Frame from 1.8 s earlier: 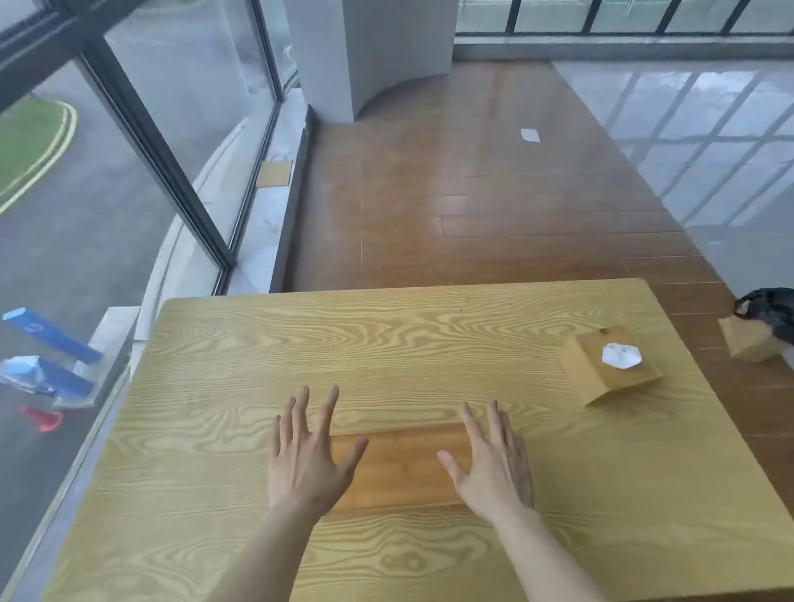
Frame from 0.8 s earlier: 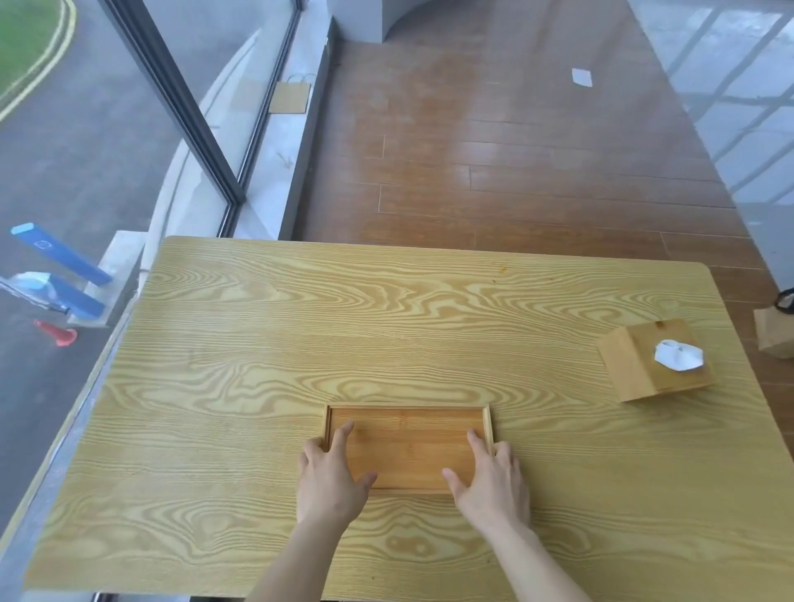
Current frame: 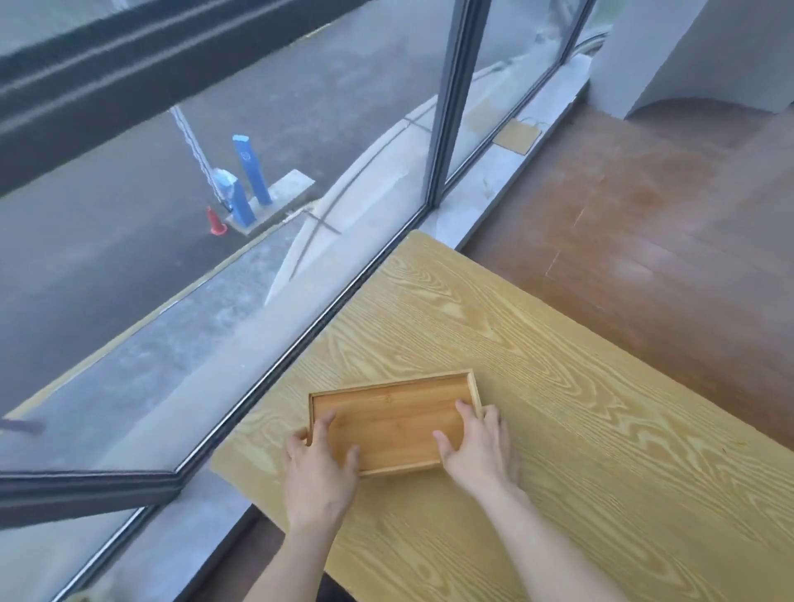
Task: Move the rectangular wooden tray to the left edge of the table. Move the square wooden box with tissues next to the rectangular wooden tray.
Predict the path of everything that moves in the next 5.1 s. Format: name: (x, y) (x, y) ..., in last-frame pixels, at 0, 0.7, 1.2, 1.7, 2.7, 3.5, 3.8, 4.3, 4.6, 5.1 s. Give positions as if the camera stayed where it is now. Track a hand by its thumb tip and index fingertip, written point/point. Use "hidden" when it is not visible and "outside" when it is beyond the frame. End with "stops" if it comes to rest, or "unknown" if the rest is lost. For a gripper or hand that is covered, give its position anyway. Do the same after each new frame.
rectangular wooden tray: (395, 425) (343, 380) (348, 374) (339, 366) (341, 366) (356, 350) stops
left hand: (355, 445)/(330, 411) (318, 429)/(288, 406) (348, 431)/(327, 383) (337, 418)/(317, 375) (337, 416)/(316, 373) (346, 386)/(320, 345) (384, 349)/(355, 290) (596, 428)/(569, 334) outside/(785, 448) outside
right hand: (437, 429)/(462, 398) (354, 372)/(365, 335) (369, 401)/(373, 359) (360, 389)/(364, 350) (362, 385)/(363, 349) (356, 368)/(387, 320) (412, 345)/(460, 295) (639, 440)/(724, 402) outside outside

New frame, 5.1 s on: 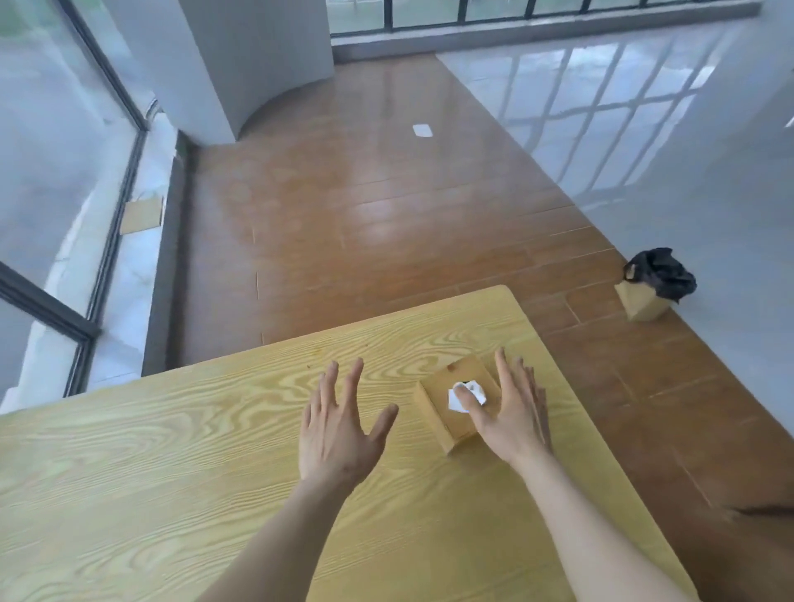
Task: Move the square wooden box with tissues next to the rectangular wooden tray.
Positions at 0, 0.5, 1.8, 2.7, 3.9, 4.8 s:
square wooden tissue box: (457, 402) (457, 402) (304, 419) outside outside outside
left hand: (394, 402)/(356, 355) (445, 397)/(406, 385) (271, 421)/(264, 419) outside outside outside
right hand: (459, 388)/(502, 347) (483, 376)/(499, 366) (328, 402)/(346, 385) outside outside outside

